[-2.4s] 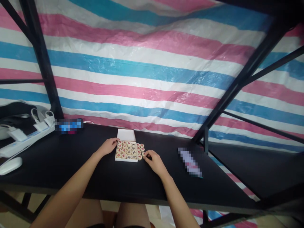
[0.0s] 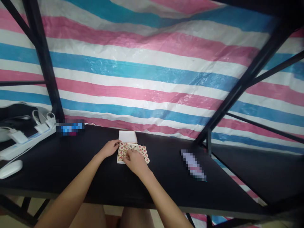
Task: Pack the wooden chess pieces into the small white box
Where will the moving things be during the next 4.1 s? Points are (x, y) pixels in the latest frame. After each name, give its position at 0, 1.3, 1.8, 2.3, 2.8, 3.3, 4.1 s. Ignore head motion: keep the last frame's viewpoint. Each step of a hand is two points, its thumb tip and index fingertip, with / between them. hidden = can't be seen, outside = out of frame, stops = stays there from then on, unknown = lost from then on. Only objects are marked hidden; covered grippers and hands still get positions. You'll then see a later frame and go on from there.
round wooden chess piece: (125, 156) (149, 148) stops
round wooden chess piece: hidden hidden hidden hidden hidden (133, 156) (150, 153)
right hand: (123, 158)/(126, 156) (150, 150)/(147, 144) (149, 151)/(146, 145) (155, 153)/(148, 144) (152, 157)/(147, 147) (134, 157)/(131, 156) (152, 153)/(150, 153)

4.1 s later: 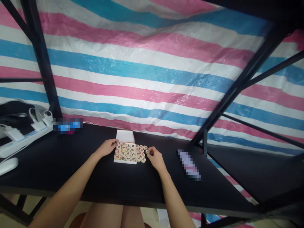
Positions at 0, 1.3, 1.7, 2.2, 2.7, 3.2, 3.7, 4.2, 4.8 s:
round wooden chess piece: hidden (145, 146) (149, 156) stops
round wooden chess piece: hidden hidden hidden hidden hidden (124, 146) (152, 156) (149, 160) (148, 160)
right hand: (149, 153)/(148, 152) (145, 149)/(145, 144) (149, 158)/(149, 152) (148, 157)/(148, 153) (139, 149)/(136, 147) (125, 147)/(123, 146) (152, 158)/(151, 158) (151, 165)/(148, 161) (130, 151)/(123, 146)

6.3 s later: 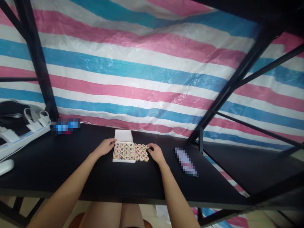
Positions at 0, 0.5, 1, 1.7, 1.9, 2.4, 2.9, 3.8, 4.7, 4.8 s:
round wooden chess piece: hidden hidden (120, 145) (149, 151) stops
round wooden chess piece: hidden hidden hidden hidden hidden (117, 155) (151, 157) (150, 155) stops
right hand: (151, 149)/(147, 146) (124, 149)/(119, 147) (124, 148)/(120, 147) (151, 153)/(149, 152) (151, 150)/(148, 150) (119, 154)/(112, 154) (153, 158)/(151, 155) (154, 158)/(147, 152) stops

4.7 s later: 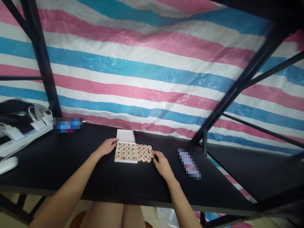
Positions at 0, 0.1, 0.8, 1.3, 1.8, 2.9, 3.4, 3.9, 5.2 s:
round wooden chess piece: hidden hidden (118, 156) (141, 149) (153, 159) hidden hidden hidden (153, 158)
left hand: (117, 142)/(121, 141) (117, 143)/(121, 141) (117, 142)/(120, 141) (117, 142)/(120, 141) (119, 141)/(121, 141) (119, 143)/(120, 141) (118, 143)/(120, 141) (119, 143)/(121, 141) (113, 142)/(113, 143)
right hand: (155, 158)/(151, 154) (154, 157)/(151, 153) (119, 157)/(117, 156) (140, 150)/(140, 148) (153, 156)/(152, 159) (150, 144)/(147, 141) (149, 144)/(146, 141) unknown

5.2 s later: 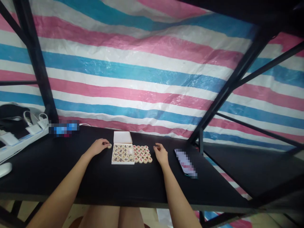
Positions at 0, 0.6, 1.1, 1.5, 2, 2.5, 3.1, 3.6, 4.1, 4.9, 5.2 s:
round wooden chess piece: hidden (116, 149) (115, 148) (103, 143) (105, 149) (110, 150) hidden hidden hidden (110, 150) (110, 150)
round wooden chess piece: hidden hidden hidden hidden hidden hidden hidden (115, 153) (110, 148) (110, 155) (110, 155)
left hand: (111, 145)/(111, 146) (118, 151)/(116, 151) (119, 152)/(116, 151) (106, 142)/(105, 143) (108, 149)/(106, 148) (111, 151)/(111, 151) (114, 151)/(114, 150) (118, 156)/(117, 154) (114, 150)/(113, 150) (111, 142)/(109, 146) (111, 141)/(109, 145)

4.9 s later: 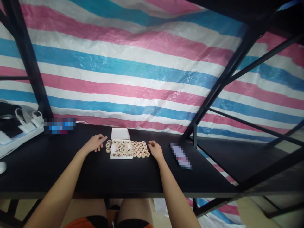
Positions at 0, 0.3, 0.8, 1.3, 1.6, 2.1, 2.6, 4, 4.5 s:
round wooden chess piece: hidden hidden hidden hidden hidden hidden (115, 142) (107, 157) hidden
left hand: (109, 138)/(107, 142) (109, 137)/(107, 142) (111, 140)/(110, 144) (113, 139)/(112, 144) (113, 140)/(111, 145) (114, 140)/(114, 140) (115, 144)/(114, 143) (108, 161)/(111, 159) (119, 146)/(118, 147)
right hand: (150, 144)/(148, 143) (150, 144)/(148, 143) (149, 144)/(147, 143) (146, 138)/(143, 137) (145, 138)/(142, 137) (146, 137)/(143, 136) (146, 138)/(143, 137) stops

